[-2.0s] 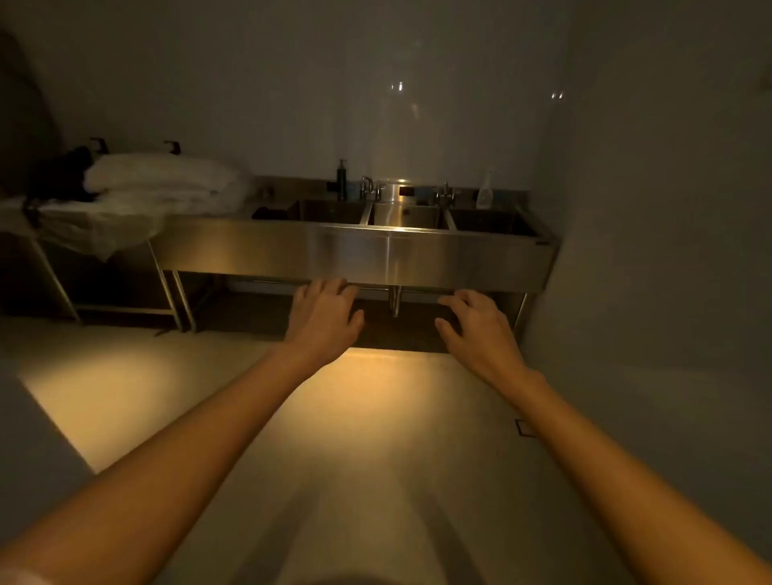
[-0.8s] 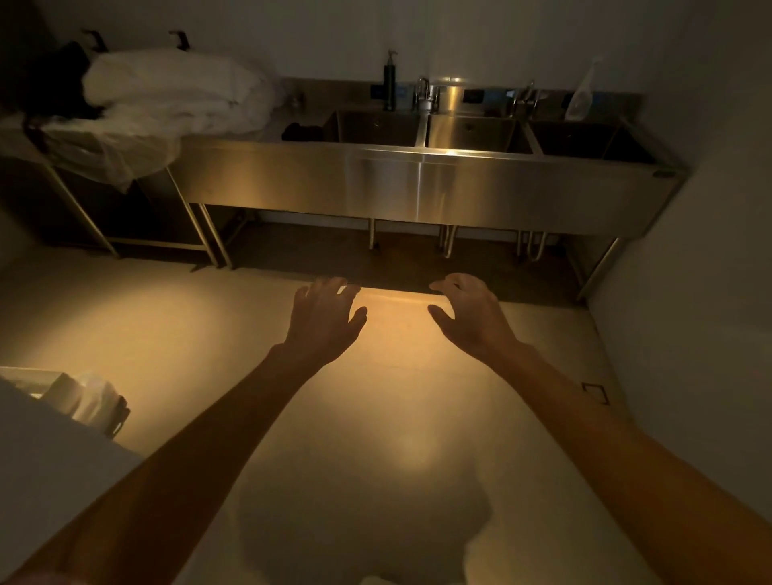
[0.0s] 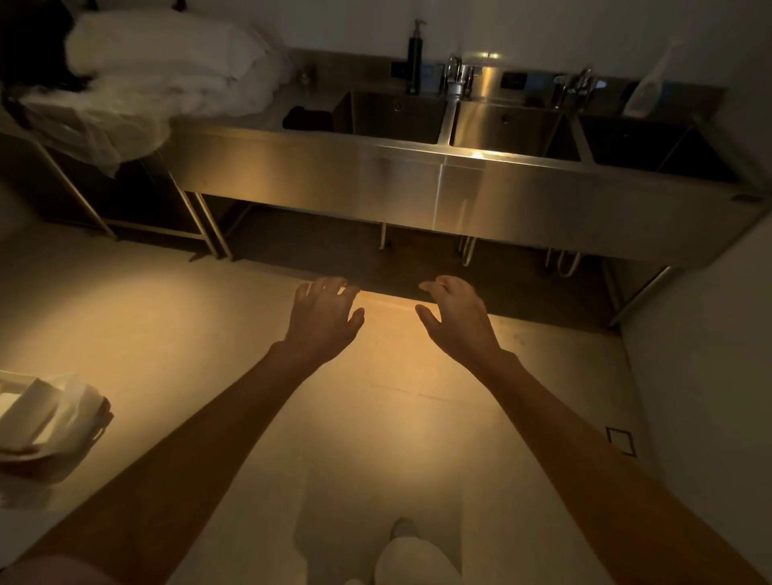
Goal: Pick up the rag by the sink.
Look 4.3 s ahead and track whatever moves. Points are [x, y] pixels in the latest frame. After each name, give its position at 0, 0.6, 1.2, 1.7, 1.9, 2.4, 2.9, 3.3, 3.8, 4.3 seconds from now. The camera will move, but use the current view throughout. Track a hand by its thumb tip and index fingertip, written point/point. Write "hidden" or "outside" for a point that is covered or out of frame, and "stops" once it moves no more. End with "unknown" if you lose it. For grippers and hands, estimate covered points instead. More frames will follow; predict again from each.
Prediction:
left hand: [362, 308]/[356, 286] [364, 263]/[357, 249] [307, 212]/[304, 203] [310, 194]/[309, 188] [317, 173]/[315, 168] [327, 153]/[323, 148] [302, 128]/[301, 125] [288, 113]/[289, 117] [301, 101]/[301, 95] [304, 93]/[304, 87]
right hand: [418, 306]/[422, 285] [425, 266]/[429, 246] [357, 223]/[363, 209] [356, 202]/[363, 193] [363, 182]/[368, 174] [367, 155]/[370, 152] [340, 134]/[344, 130] [327, 130]/[330, 124] [335, 110]/[337, 105] [328, 105]/[334, 100]

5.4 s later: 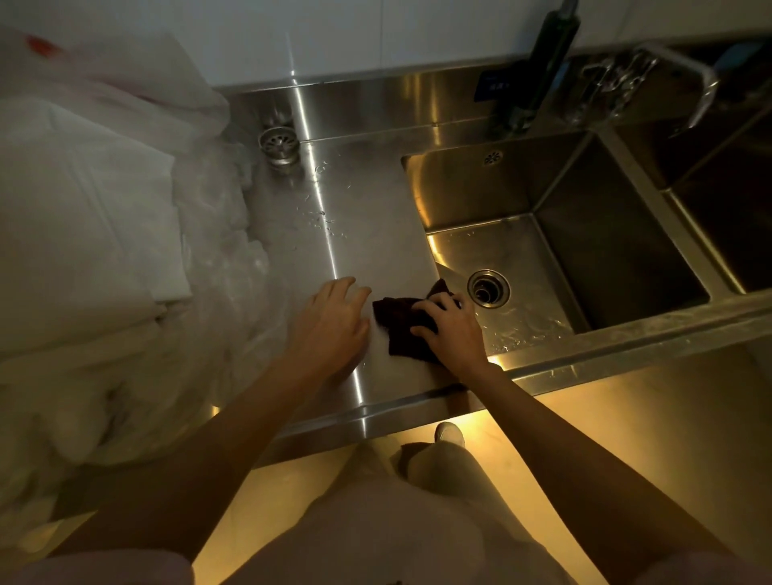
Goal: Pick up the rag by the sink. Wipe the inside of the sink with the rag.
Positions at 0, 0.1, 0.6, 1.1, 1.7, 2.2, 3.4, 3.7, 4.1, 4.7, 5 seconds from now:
dark brown rag: [410, 323] [416, 322] [451, 310] [646, 310] outside outside outside outside outside outside outside
left hand: [365, 314]/[366, 286] [368, 314]/[371, 287] [388, 292]/[395, 275] [543, 282]/[543, 258] outside outside outside outside outside [735, 206]/[717, 189] [707, 211]/[689, 200]
right hand: [416, 326]/[417, 304] [423, 325]/[424, 303] [466, 314]/[459, 289] [671, 305]/[680, 274] outside outside outside outside outside outside outside/[767, 161]

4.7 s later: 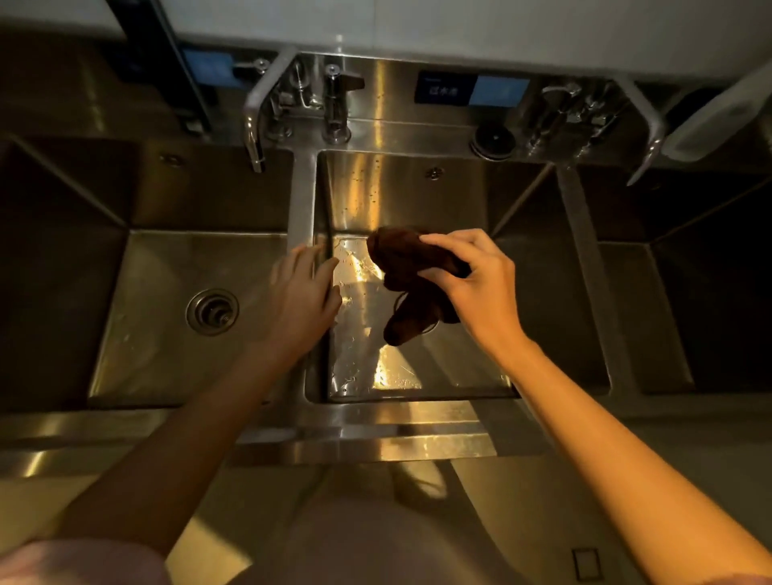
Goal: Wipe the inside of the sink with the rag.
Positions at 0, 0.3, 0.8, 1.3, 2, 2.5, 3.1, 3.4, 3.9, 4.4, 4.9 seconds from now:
dark brown rag: [415, 277] [401, 270] [373, 258] [374, 268] [377, 274] [374, 264] [368, 273] [354, 256] [351, 257] [357, 257] [366, 267]
left hand: [333, 289]/[330, 263] [330, 286]/[324, 266] [339, 260]/[330, 249] [343, 259]/[334, 256] [341, 258]/[332, 259] stops
right hand: [424, 270]/[423, 237] [406, 266]/[406, 239] [374, 253]/[373, 233] [382, 258]/[380, 243] [366, 305]/[373, 259] [370, 278]/[373, 252] [372, 283]/[365, 269] [355, 268]/[347, 254] [350, 265]/[343, 250] [359, 266]/[352, 252] [373, 276]/[365, 264]

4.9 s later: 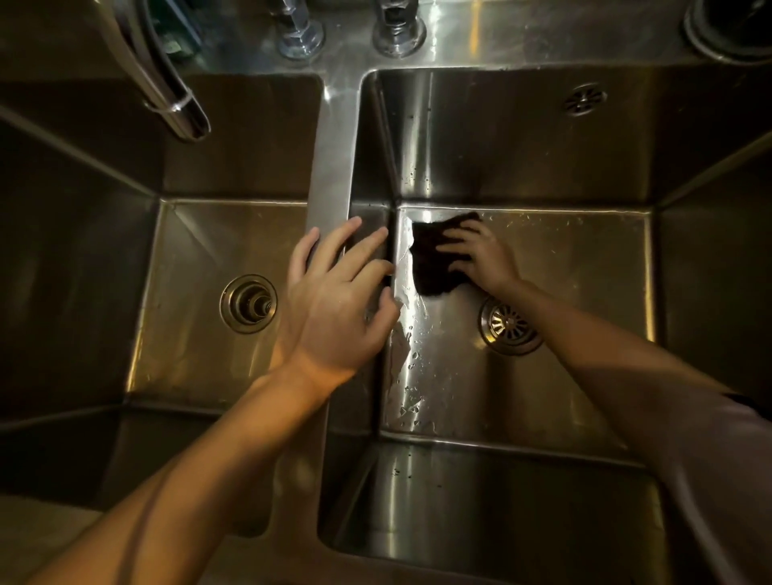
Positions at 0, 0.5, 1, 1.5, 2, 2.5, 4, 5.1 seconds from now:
dark brown rag: [442, 253] [445, 278] [425, 280] [443, 237] [494, 238] [498, 271] [559, 254] [526, 274]
left hand: [386, 289]/[387, 278] [390, 285]/[388, 261] [388, 287]/[390, 261] [390, 287]/[389, 265] [388, 287]/[387, 266] [388, 286]/[388, 265] [384, 288]/[388, 273] [390, 289]/[388, 277]
right hand: [452, 267]/[441, 248] [465, 295]/[450, 280] [437, 301]/[424, 283] [441, 251]/[436, 231] [504, 251]/[502, 229] [515, 289]/[505, 267] [569, 270]/[570, 245] [537, 297]/[531, 274]

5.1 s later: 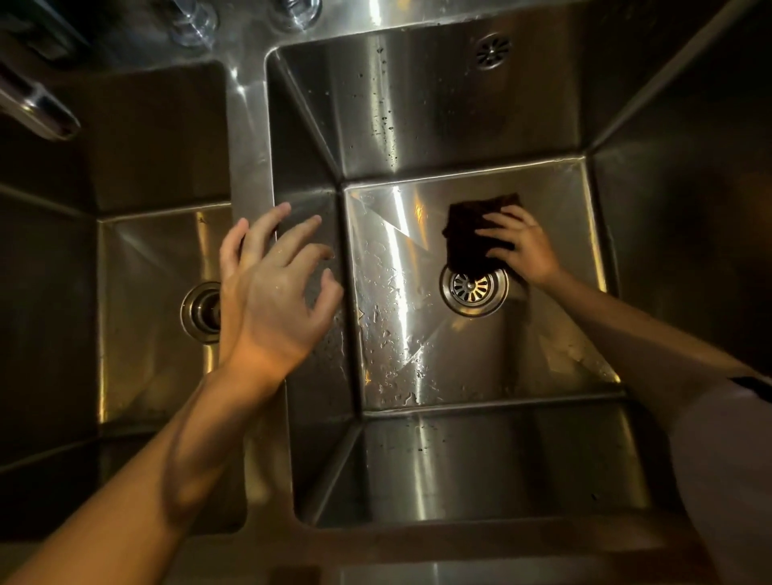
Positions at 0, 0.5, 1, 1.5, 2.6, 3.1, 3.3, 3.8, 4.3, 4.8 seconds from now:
dark brown rag: [478, 235] [507, 198] [525, 199] [524, 222] [496, 207] [422, 264] [428, 219] [398, 299] [375, 221] [419, 316]
right hand: [491, 256]/[483, 235] [514, 207]/[514, 184] [545, 212]/[547, 185] [539, 236]/[544, 214] [500, 217]/[507, 192] [448, 276]/[431, 257] [439, 232]/[433, 209] [423, 308]/[402, 296] [377, 231]/[361, 210] [445, 326]/[424, 313]

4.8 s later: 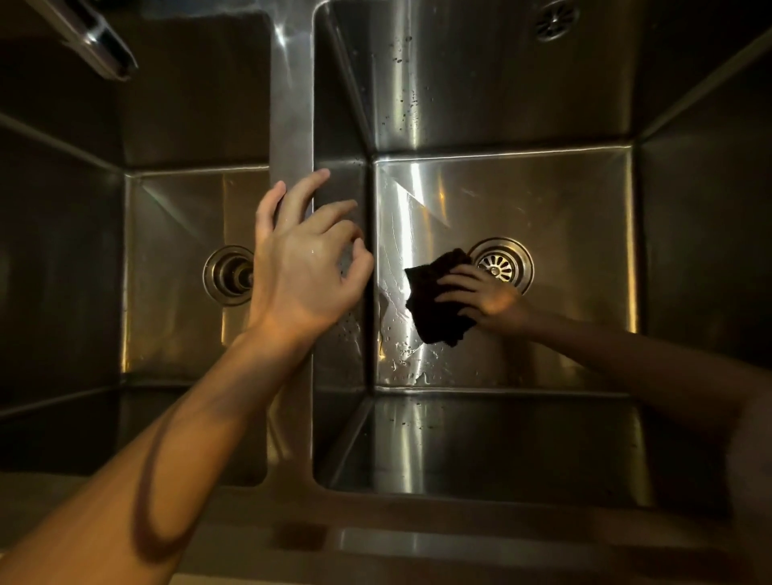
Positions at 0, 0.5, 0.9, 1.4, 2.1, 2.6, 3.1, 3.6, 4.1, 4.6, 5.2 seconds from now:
dark brown rag: [439, 298] [397, 267] [442, 281] [403, 298] [411, 264] [443, 318] [407, 303] [443, 334] [400, 326] [440, 336] [401, 347]
right hand: [464, 310]/[445, 295] [404, 284]/[385, 265] [461, 292]/[449, 273] [412, 317]/[396, 301] [416, 283]/[404, 265] [459, 326]/[448, 314] [411, 324]/[397, 305] [455, 339]/[449, 330] [401, 351]/[390, 330] [460, 345]/[445, 332] [410, 373]/[396, 354]

